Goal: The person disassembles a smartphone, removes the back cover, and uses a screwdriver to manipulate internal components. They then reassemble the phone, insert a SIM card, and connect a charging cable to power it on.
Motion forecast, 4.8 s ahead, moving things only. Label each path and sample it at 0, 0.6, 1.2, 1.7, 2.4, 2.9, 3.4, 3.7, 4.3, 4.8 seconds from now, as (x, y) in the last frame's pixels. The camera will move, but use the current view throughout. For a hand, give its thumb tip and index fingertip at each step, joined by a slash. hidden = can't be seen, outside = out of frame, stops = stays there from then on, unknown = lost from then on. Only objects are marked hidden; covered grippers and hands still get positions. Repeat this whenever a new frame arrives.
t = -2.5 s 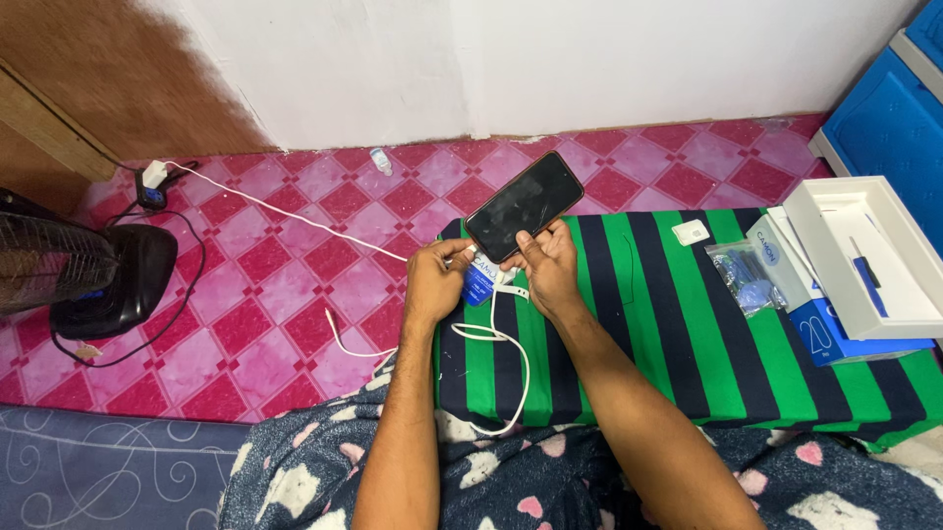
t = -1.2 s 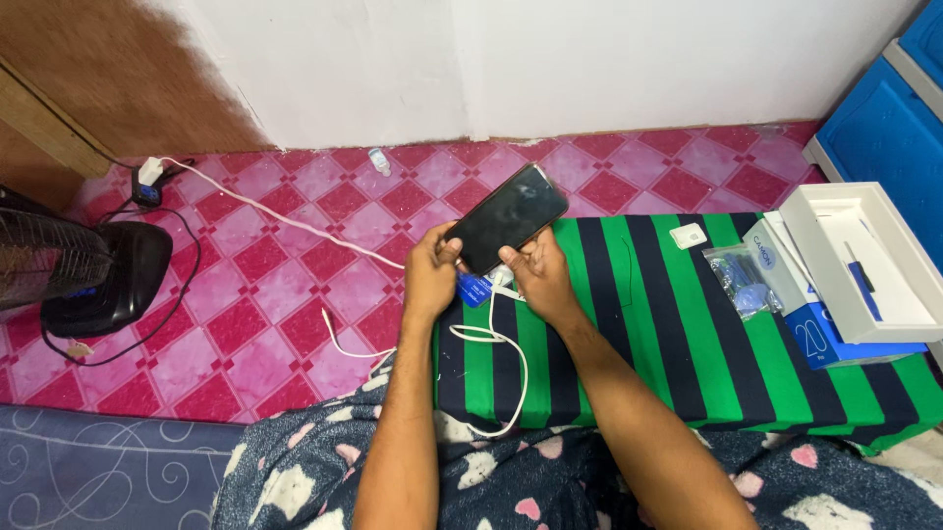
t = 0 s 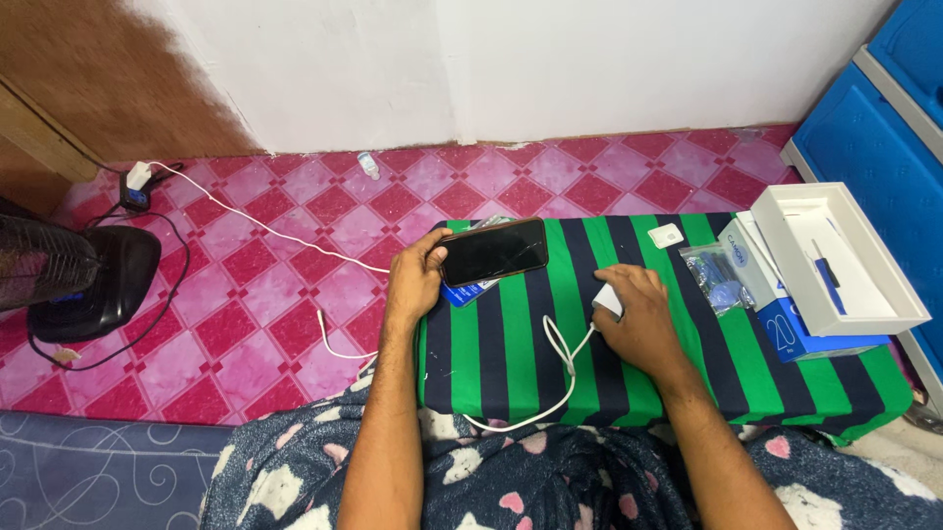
left hand: (444, 249)/(446, 228) (442, 243)/(446, 225) (442, 243)/(448, 224) (443, 244)/(449, 227) (442, 245)/(448, 227) (441, 244)/(445, 228) (440, 248)/(442, 232) (450, 257)/(443, 235) (474, 296)/(442, 243) (500, 281)/(462, 238)
right hand: (599, 311)/(598, 275) (599, 312)/(598, 278) (595, 311)/(591, 278) (540, 333)/(536, 302) (539, 326)/(540, 306) stops

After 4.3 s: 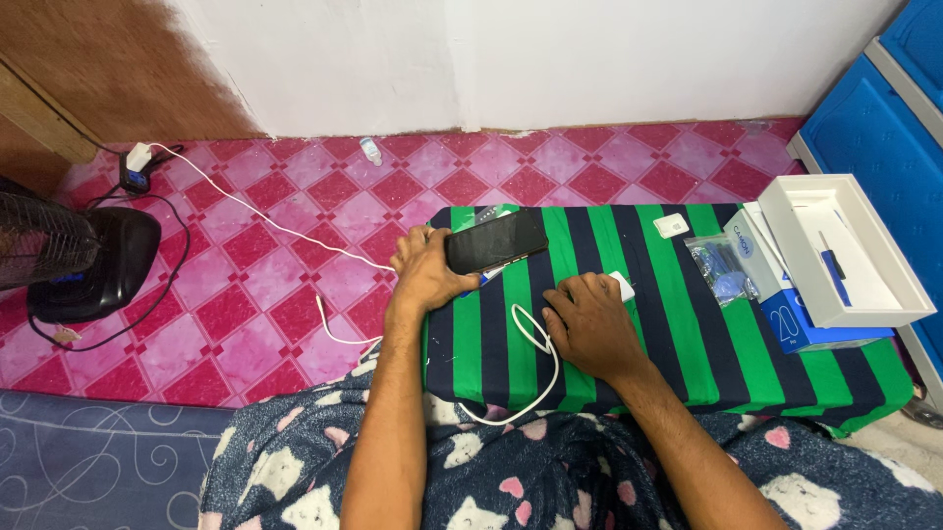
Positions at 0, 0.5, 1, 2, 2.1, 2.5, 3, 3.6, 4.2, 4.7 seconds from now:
left hand: (477, 285)/(446, 231) (503, 270)/(465, 226) (506, 269)/(472, 219) (464, 292)/(443, 223) (472, 291)/(448, 226) (501, 277)/(469, 215) (508, 267)/(479, 227) (507, 272)/(477, 219) (477, 291)/(470, 232) (465, 288)/(461, 230)

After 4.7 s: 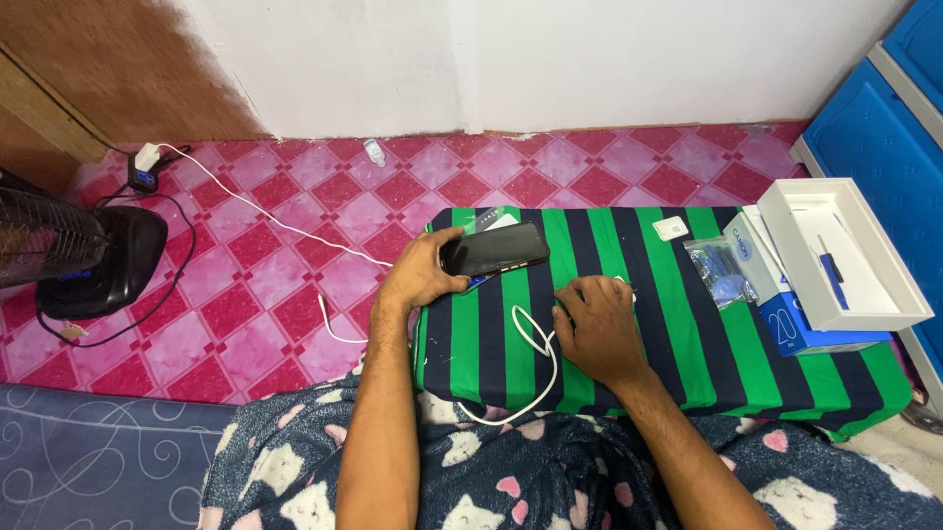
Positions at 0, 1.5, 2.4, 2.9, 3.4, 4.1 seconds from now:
left hand: (464, 287)/(461, 230) (563, 329)/(558, 293) (571, 325)/(554, 302) (569, 322)/(550, 308) (560, 323)/(548, 299) (562, 323)/(550, 294)
right hand: (555, 311)/(557, 294) (610, 298)/(621, 274) (605, 300)/(615, 282) (607, 299)/(618, 281) stops

